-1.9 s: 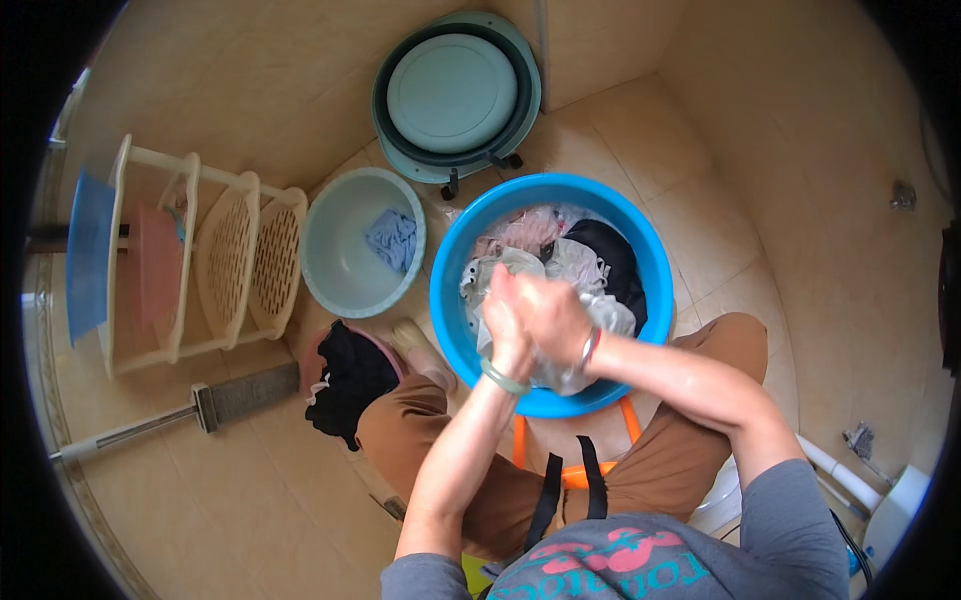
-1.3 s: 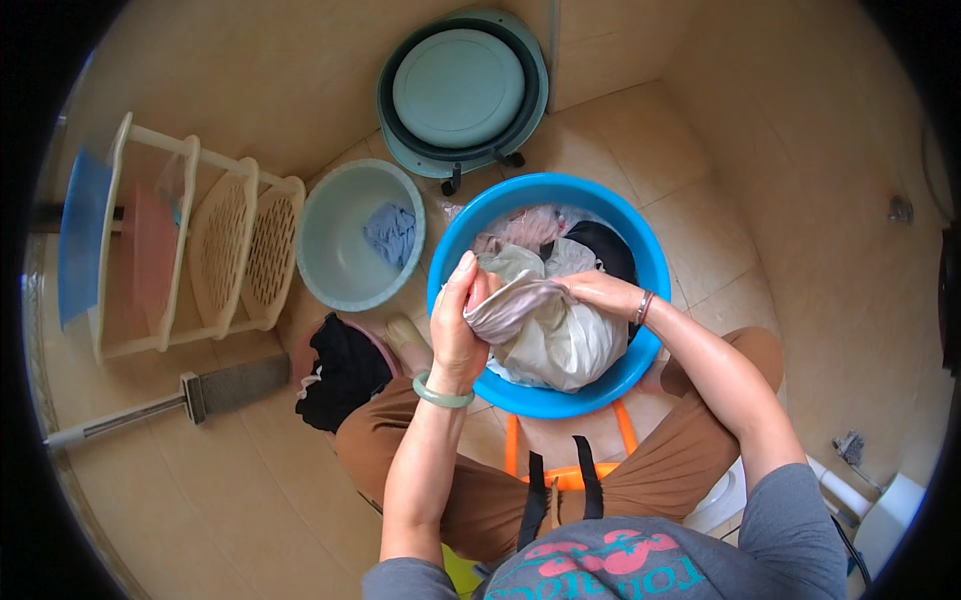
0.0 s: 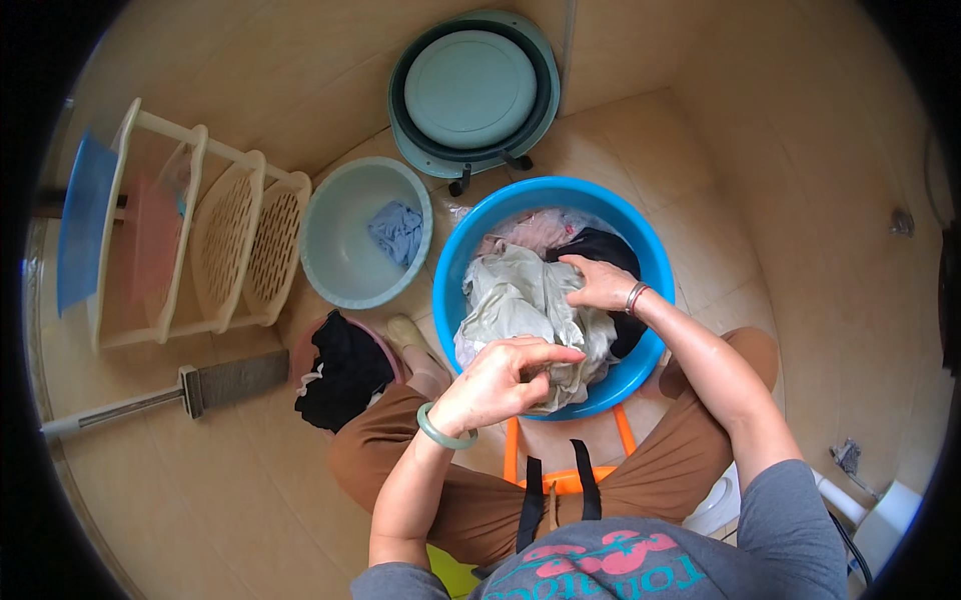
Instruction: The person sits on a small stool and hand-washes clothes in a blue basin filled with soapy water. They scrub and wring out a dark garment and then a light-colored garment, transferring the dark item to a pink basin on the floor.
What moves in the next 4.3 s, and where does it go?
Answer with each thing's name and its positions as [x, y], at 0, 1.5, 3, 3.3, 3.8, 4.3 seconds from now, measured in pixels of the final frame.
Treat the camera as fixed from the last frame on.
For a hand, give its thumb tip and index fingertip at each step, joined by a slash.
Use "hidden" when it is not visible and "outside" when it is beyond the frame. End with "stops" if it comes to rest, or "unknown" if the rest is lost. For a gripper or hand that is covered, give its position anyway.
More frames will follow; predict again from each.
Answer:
pale grey-white garment: [529, 315] [538, 317] [523, 303] [530, 310] [530, 310] [550, 311]
left hand: [541, 379]/[577, 354] [525, 339]/[542, 316] [518, 272]/[528, 294] [537, 288]/[553, 295] [536, 286]/[553, 287] [521, 274]/[528, 291]
right hand: [568, 303]/[566, 264] [592, 309]/[563, 289] [524, 335]/[520, 323] [545, 269]/[550, 275] [544, 271]/[553, 279] [570, 234]/[577, 253]

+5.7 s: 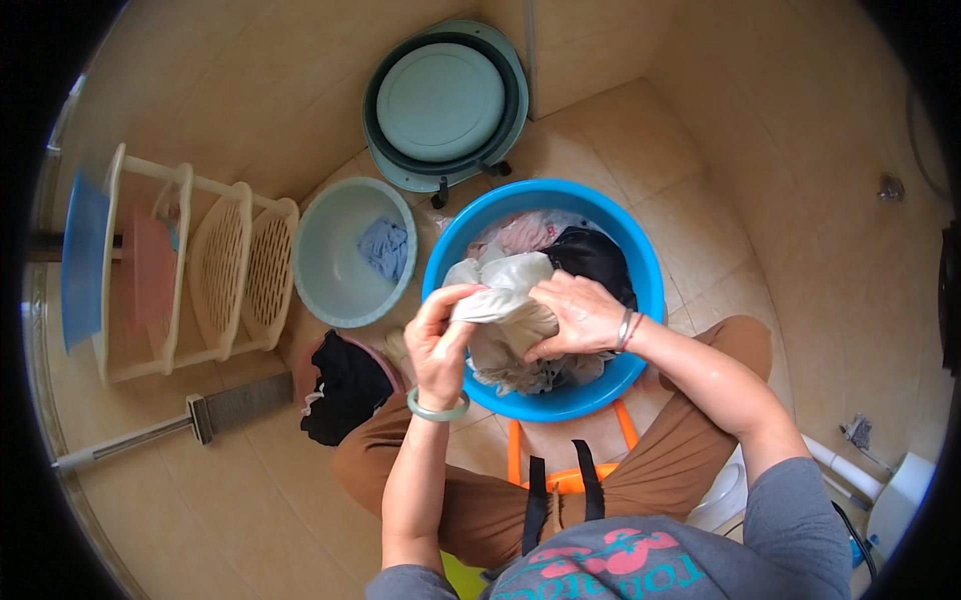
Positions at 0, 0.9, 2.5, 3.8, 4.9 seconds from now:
pale grey-white garment: [508, 315] [524, 299] [525, 312] [487, 316] [513, 284]
left hand: [474, 311]/[474, 290] [458, 268]/[484, 285] [548, 335]/[510, 266] [439, 336]/[457, 310] [481, 256]/[507, 239]
right hand: [531, 347]/[533, 301] [472, 357]/[467, 345] [511, 317]/[509, 296] [547, 320]/[523, 282] [486, 384]/[468, 363]

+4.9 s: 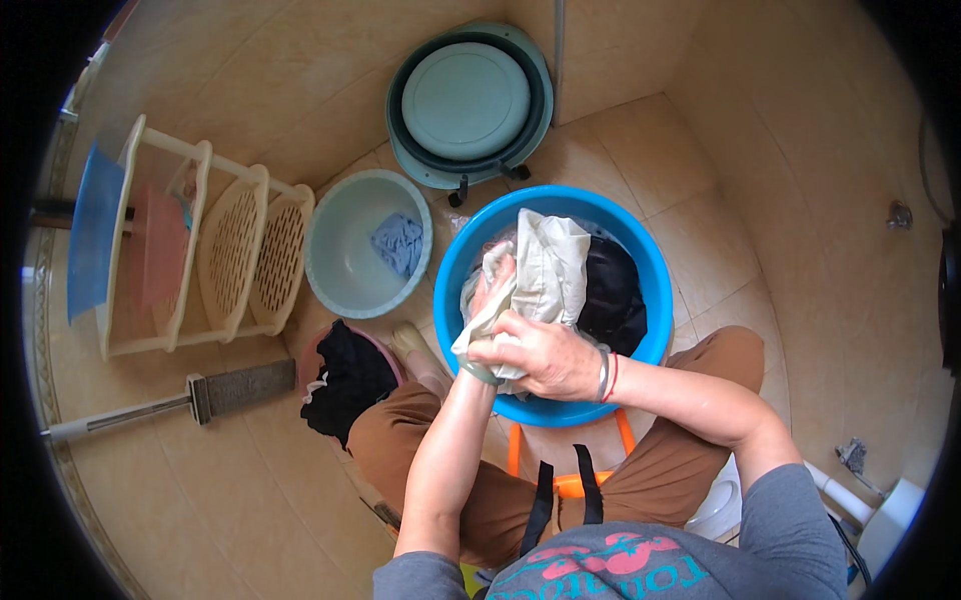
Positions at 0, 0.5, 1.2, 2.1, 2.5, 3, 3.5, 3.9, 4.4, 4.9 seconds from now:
pale grey-white garment: [532, 285] [515, 321] [537, 307] [522, 311] [536, 307] [516, 316] [536, 329] [531, 310] [525, 325] [537, 329]
left hand: [501, 256]/[527, 241] [524, 289]/[539, 289] [510, 287]/[485, 267] [436, 257]/[475, 246] [480, 266]/[503, 281] [491, 295]/[502, 305] [511, 279]/[527, 280] [499, 316]/[488, 295] [519, 327]/[513, 311] [520, 310]/[516, 311]
right hand: [499, 382]/[483, 359] [540, 270]/[547, 280] [560, 249]/[549, 252] [559, 300]/[525, 252] [486, 365]/[492, 345] [488, 334]/[500, 330] [525, 293]/[529, 292] [551, 262]/[564, 222] [523, 333]/[521, 312] [513, 294]/[515, 284]

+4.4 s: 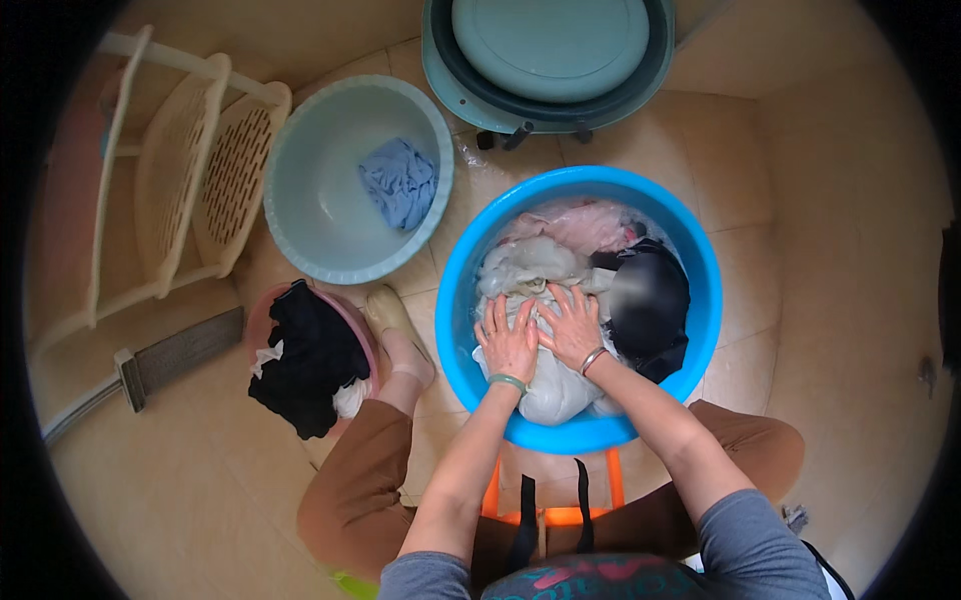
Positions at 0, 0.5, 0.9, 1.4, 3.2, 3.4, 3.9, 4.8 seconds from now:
pale grey-white garment: [541, 322] [549, 324] [547, 316] [553, 293] [577, 299] [570, 300] [563, 300] [570, 312]
left hand: [533, 324]/[529, 301] [530, 290]/[522, 288] [528, 251]/[528, 246] [539, 296]/[530, 278] [531, 331]/[533, 298] [539, 337]/[535, 314] [542, 333]/[542, 312] [547, 289]/[552, 282]
right hand: [536, 330]/[539, 303] [534, 279]/[536, 263] [553, 280]/[560, 271] [560, 378]/[553, 357] [577, 359]/[591, 370] [575, 360]/[586, 369] [550, 326]/[550, 309] [607, 291]/[604, 313]

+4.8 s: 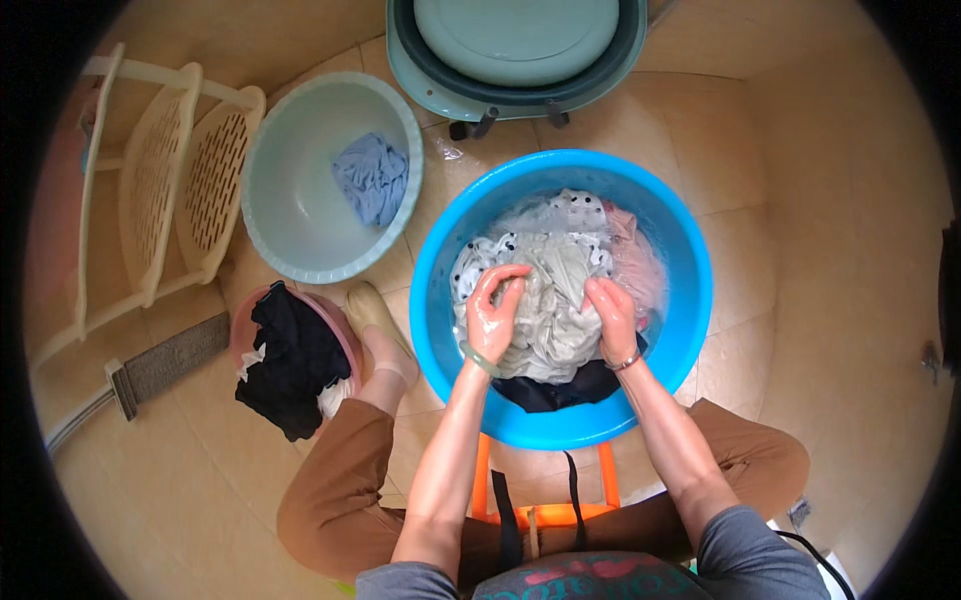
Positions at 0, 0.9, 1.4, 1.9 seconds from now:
left hand: [524, 284]/[529, 276] [545, 328]/[530, 309] [524, 294]/[515, 285] [532, 291]/[505, 271]
right hand: [588, 284]/[586, 307] [548, 335]/[548, 311] [530, 301]/[529, 283] [561, 305]/[564, 302]

